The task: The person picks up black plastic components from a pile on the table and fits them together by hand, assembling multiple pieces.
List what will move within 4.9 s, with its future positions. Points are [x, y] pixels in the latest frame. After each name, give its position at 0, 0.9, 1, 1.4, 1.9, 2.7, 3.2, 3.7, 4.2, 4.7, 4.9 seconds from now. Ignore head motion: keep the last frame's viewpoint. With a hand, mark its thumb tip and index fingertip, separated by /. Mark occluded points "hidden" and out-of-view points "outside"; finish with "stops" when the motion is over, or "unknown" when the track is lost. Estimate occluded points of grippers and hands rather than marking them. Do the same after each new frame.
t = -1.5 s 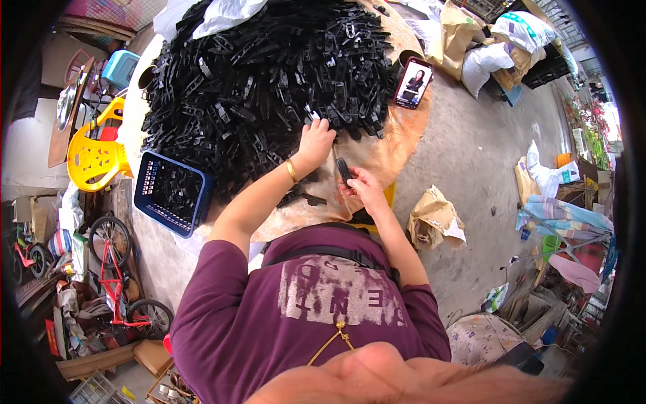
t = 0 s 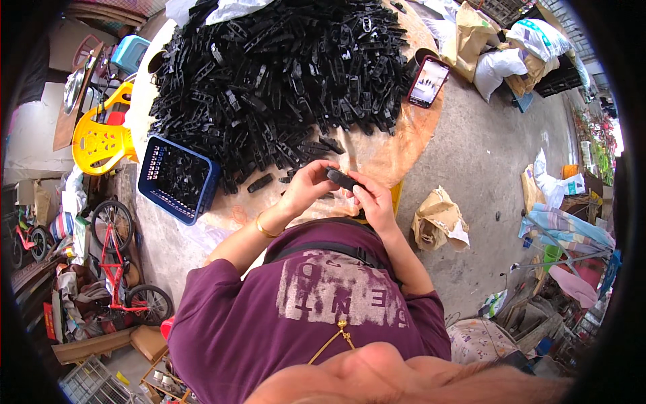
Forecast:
black plastic clip piece: [344, 182] [346, 199] [356, 204] hidden hidden hidden hidden hidden hidden hidden hidden
black plastic clip piece: [334, 176] [341, 197] [351, 202] hidden hidden hidden hidden hidden hidden hidden hidden
black plastic clip piece: hidden hidden hidden hidden [300, 160] [323, 177] [323, 181] [329, 187] [335, 193] [373, 211] hidden
black plastic clip piece: hidden hidden hidden hidden [313, 161] [331, 182] [328, 185] [333, 193] [339, 196] [376, 212] hidden
left hand: [335, 182]/[337, 167] [337, 204]/[342, 187] [343, 204]/[349, 185] [337, 147]/[340, 138] [292, 148]/[306, 146] [319, 182]/[323, 166] [318, 186]/[319, 170] [321, 194]/[324, 171] [324, 200]/[329, 182] [319, 195]/[324, 182] [320, 206]/[326, 193]
right hand: [355, 189]/[348, 175] [348, 210]/[349, 197] [358, 213]/[360, 203] [346, 200]/[349, 188] [316, 173]/[314, 158] [338, 177]/[327, 174] [337, 184]/[331, 175] [331, 201]/[335, 177] [334, 206]/[333, 187] [378, 216]/[379, 204] [348, 195]/[347, 183]

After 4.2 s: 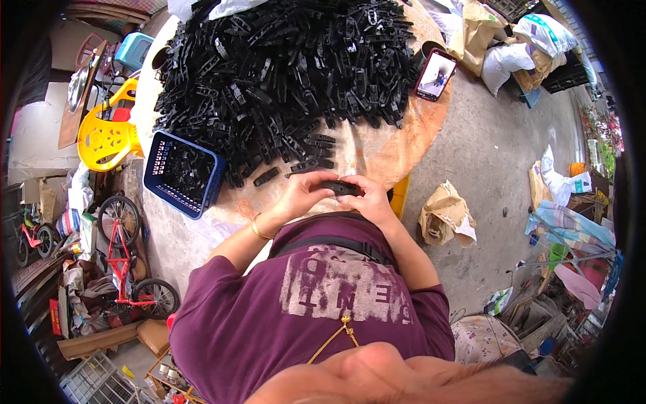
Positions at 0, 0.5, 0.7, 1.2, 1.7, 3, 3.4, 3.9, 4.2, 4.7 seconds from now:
black plastic clip piece: [341, 187] [379, 205] hidden hidden hidden hidden hidden hidden hidden hidden
black plastic clip piece: [345, 190] [382, 206] hidden hidden hidden hidden hidden hidden hidden hidden
black plastic clip piece: hidden [331, 190] [333, 191] [310, 178] [330, 176] [374, 205] hidden hidden hidden hidden
black plastic clip piece: hidden hidden hidden [319, 162] [339, 180] [378, 206] hidden hidden hidden hidden
black plastic clip piece: hidden hidden hidden hidden hidden hidden hidden [322, 173] [340, 174] [347, 174]
left hand: [330, 193]/[335, 176] [325, 189]/[330, 175] [326, 199]/[332, 187] [305, 173]/[311, 165] [326, 183]/[328, 167] [311, 185]/[296, 151] [334, 154]/[334, 139] [301, 106]/[305, 101] [300, 118]/[306, 111] [317, 140]/[305, 127]
right hand: [340, 200]/[339, 181] [384, 210]/[386, 198] [354, 188]/[353, 177] [325, 169]/[325, 159] [340, 189]/[343, 175] [379, 211]/[381, 199] [342, 177]/[341, 164] [336, 180]/[333, 168] [343, 182]/[348, 172] [348, 176]/[349, 161]

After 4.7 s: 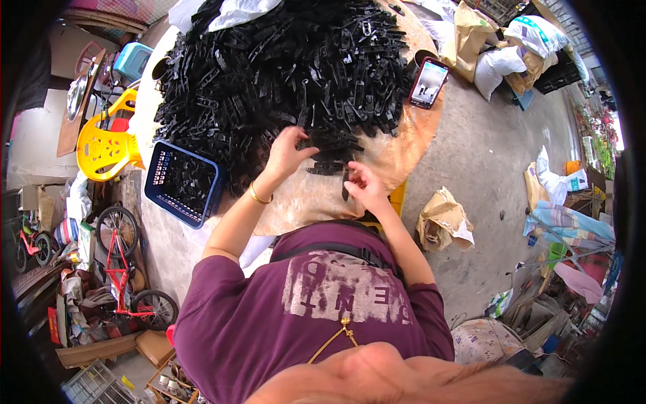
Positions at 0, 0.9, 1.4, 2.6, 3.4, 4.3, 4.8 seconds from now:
black plastic clip piece: [345, 183] [345, 176] [345, 186] [366, 205] hidden hidden hidden
black plastic clip piece: [305, 143] [335, 176] [332, 178] [362, 203] hidden hidden hidden
black plastic clip piece: hidden hidden hidden hidden [306, 117] [318, 173] [329, 186]
black plastic clip piece: hidden hidden hidden hidden [317, 175] [339, 176] [334, 193]
left hand: [315, 150]/[304, 137] [326, 179]/[333, 164] [330, 188]/[332, 172] [338, 194]/[340, 170] [310, 119]/[305, 116] [311, 175]/[320, 168] [319, 181]/[328, 179]
right hand: [346, 185]/[347, 170] [348, 187]/[351, 172] [345, 193]/[347, 178] [363, 213]/[366, 201] [333, 180]/[330, 171] [343, 186]/[336, 164] [347, 196]/[342, 184]

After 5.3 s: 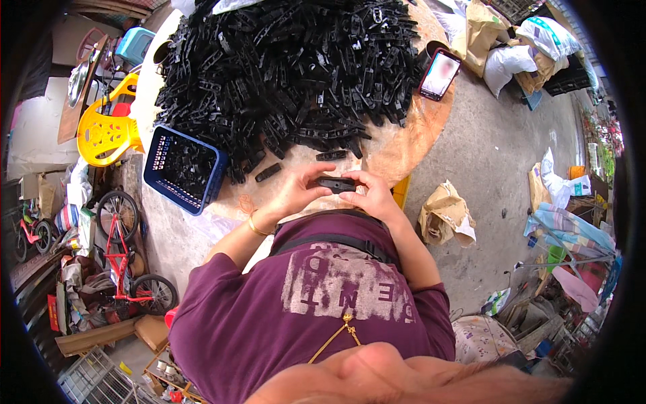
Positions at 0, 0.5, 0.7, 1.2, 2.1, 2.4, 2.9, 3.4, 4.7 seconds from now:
black plastic clip piece: [335, 183] [380, 204] hidden hidden hidden hidden hidden hidden hidden
black plastic clip piece: [339, 187] [383, 205] hidden hidden hidden hidden hidden hidden hidden
black plastic clip piece: [331, 156] [331, 156] [331, 156] [335, 163] [340, 183] [336, 188] [337, 183] [351, 195] hidden
black plastic clip piece: hidden hidden hidden [314, 104] [338, 172] [334, 181] [333, 180] [347, 192] hidden
left hand: [329, 193]/[334, 167] [326, 132]/[325, 121] [320, 98]/[320, 89] [320, 110]/[320, 98] [336, 171]/[342, 169] [330, 172]/[338, 171] [332, 193]/[336, 169] [343, 202]/[350, 179] [332, 104]/[336, 101]
right hand: [345, 192]/[347, 174] [385, 208]/[388, 199] [355, 183]/[353, 172] [342, 169]/[341, 156] [349, 187]/[345, 173] [348, 193]/[344, 180] [344, 191]/[345, 175] [353, 202]/[355, 185] [349, 152]/[354, 134]

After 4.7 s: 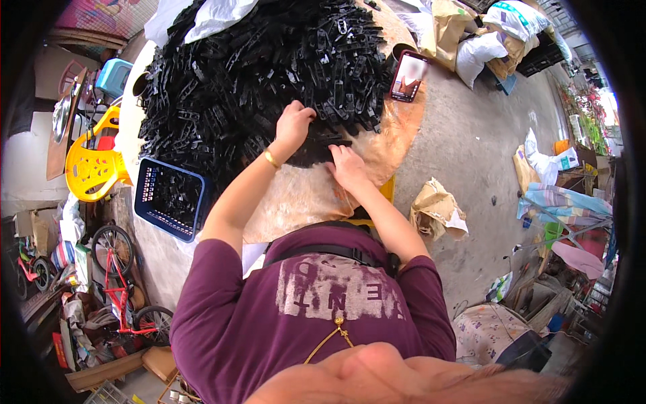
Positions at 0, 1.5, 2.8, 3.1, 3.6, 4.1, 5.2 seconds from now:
black plastic clip piece: hidden [319, 178] [324, 182] [323, 183] [321, 183] [327, 187] [330, 197]
black plastic clip piece: hidden [334, 185] [329, 189] [328, 191] [329, 194] [333, 194] [334, 202]
left hand: [307, 119]/[310, 116] [322, 187]/[324, 170] [313, 191]/[317, 174] [312, 192]/[318, 174] [315, 196]/[316, 178] [323, 202]/[323, 183] [326, 208]/[329, 182]
right hand: [329, 164]/[331, 146] [345, 179]/[350, 181] [335, 192]/[346, 196] [335, 195]/[348, 199] [334, 199]/[343, 186] [333, 201]/[335, 185] [333, 210]/[337, 195]

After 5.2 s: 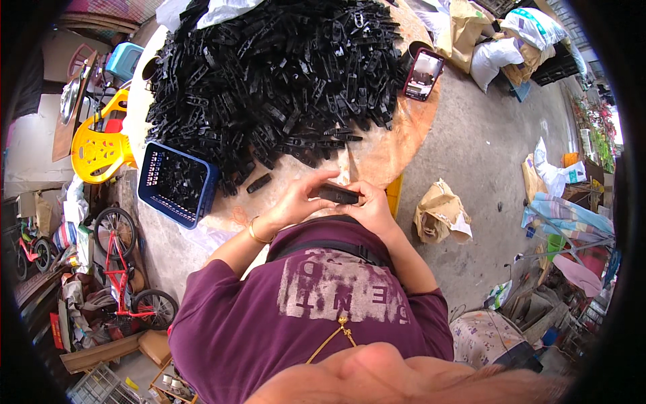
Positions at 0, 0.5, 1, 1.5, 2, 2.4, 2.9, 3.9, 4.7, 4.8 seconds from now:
black plastic clip piece: [337, 192] [377, 207] hidden hidden hidden hidden hidden hidden hidden hidden
black plastic clip piece: [340, 197] [379, 209] hidden hidden hidden hidden hidden hidden hidden hidden
black plastic clip piece: hidden hidden hidden hidden [268, 81] [302, 154] [318, 173] [320, 184] [372, 208] [373, 207]
left hand: [332, 203]/[337, 176] [283, 177]/[264, 155] [322, 161]/[306, 139] [287, 92]/[276, 81] [271, 90]/[269, 75] [297, 148]/[303, 134] [311, 171]/[322, 156] [321, 188]/[323, 173] [304, 183]/[296, 162] [291, 165]/[285, 150]
right hand: [339, 205]/[344, 190] [382, 208]/[386, 195] [465, 367]/[474, 370] [472, 371]/[473, 369] [468, 368]/[474, 371] [463, 367]/[475, 371] [383, 140]/[386, 135] [333, 191]/[331, 178] [370, 214]/[372, 204] [377, 212]/[381, 203]

